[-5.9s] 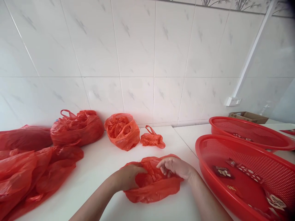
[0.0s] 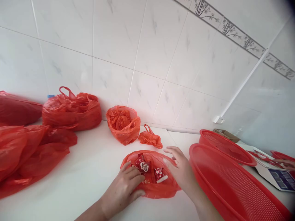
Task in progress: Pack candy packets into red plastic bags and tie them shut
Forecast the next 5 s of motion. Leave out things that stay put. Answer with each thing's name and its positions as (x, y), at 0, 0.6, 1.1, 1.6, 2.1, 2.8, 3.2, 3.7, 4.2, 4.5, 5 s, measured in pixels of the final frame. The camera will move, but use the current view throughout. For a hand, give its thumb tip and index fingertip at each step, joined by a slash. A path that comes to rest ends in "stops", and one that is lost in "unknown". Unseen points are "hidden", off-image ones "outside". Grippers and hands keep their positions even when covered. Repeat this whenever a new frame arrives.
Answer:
red plastic bag: (151, 174) (153, 176) (149, 152) (152, 153) (158, 160) (154, 179) (155, 176) (152, 176) (157, 175) (155, 173) (158, 173)
left hand: (145, 189)/(147, 181) (127, 160)/(125, 154) (130, 130)/(124, 122) (141, 138)/(137, 123) (128, 132)/(130, 120) (153, 153)/(166, 147) (150, 151)/(151, 157) (146, 152)/(147, 157) (148, 164)/(152, 170) (158, 187)/(152, 199) (153, 190)/(160, 158)
right hand: (166, 159)/(163, 152) (173, 166)/(178, 175) (190, 126)/(187, 129) (178, 129)/(177, 130) (192, 126)/(186, 134) (151, 150)/(154, 163) (162, 140)/(154, 155) (154, 151)/(150, 144) (158, 141)/(153, 139) (156, 146)/(153, 143) (161, 143)/(163, 140)

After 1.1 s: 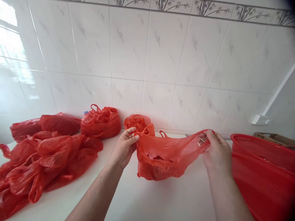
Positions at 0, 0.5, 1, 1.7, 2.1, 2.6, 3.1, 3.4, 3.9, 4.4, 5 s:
red plastic bag: (161, 158) (165, 160) (170, 169) (165, 189) (167, 186) (166, 186) (172, 186) (171, 183) (175, 183) (140, 171) (98, 156)
red plastic bag: (163, 134) (163, 134) (163, 134) (163, 134) (163, 134) (163, 134) (163, 134) (163, 134) (163, 134) (173, 143) (178, 152)
left hand: (141, 136)/(136, 130) (152, 144)/(148, 129) (139, 138)/(140, 127) (161, 158)/(172, 152) (160, 157)/(161, 163) (158, 158)/(158, 163) (160, 171)/(163, 177) (171, 196)/(164, 208) (170, 202)/(175, 166) unknown
right hand: (206, 130)/(204, 134) (193, 134)/(193, 135) (207, 130)/(201, 139) (160, 155)/(165, 170) (172, 146)/(165, 161) (167, 157)/(162, 151) (171, 148)/(166, 145) (171, 152)/(168, 150) (179, 150)/(180, 146) (171, 155)/(174, 145) (168, 160)/(167, 159)

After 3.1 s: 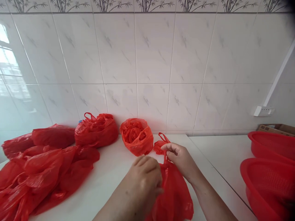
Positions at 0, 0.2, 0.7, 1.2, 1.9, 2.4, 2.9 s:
red plastic bag: (173, 195) (172, 191) (177, 191) (137, 180) (92, 168) stops
red plastic bag: (161, 145) (161, 145) (161, 145) (168, 147) (174, 160) (145, 182) (149, 178)
left hand: (155, 182)/(158, 190) (168, 213)/outside (171, 216)/(175, 172) unknown
right hand: (168, 152)/(162, 150) (171, 156)/(167, 153) (179, 153)/(181, 148) (172, 158)/(174, 147) (168, 164)/(168, 163) (156, 186)/(161, 190) (192, 156)/(193, 160)

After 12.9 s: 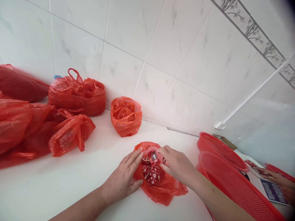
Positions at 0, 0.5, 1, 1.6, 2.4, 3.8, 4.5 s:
red plastic bag: (159, 175) (156, 173) (166, 164) (159, 158) (155, 164) stops
handful of red candy packets: (157, 158) (150, 161) hidden hidden hidden hidden hidden
left hand: (135, 177)/(146, 154) (135, 175)/(144, 152) (144, 138)/(140, 118) (146, 122)/(153, 117) (158, 136)/(160, 133) (146, 144)/(147, 147) (152, 169)/(151, 180)
right hand: (165, 162)/(159, 156) (173, 178)/(177, 161) (206, 147)/(203, 151) (193, 124)/(191, 124) (150, 142)/(147, 145) (161, 143)/(156, 140) (158, 144)/(157, 142)

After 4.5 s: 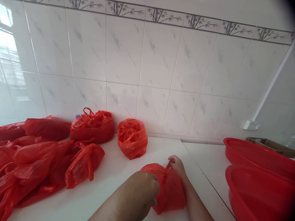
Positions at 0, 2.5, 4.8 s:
red plastic bag: (166, 187) (67, 207) (68, 201)
left hand: (154, 196)/(153, 211) outside/(68, 176) (153, 164)/(152, 162)
right hand: (170, 162)/(169, 160) (157, 163)/(154, 165) (170, 160)/(161, 166)

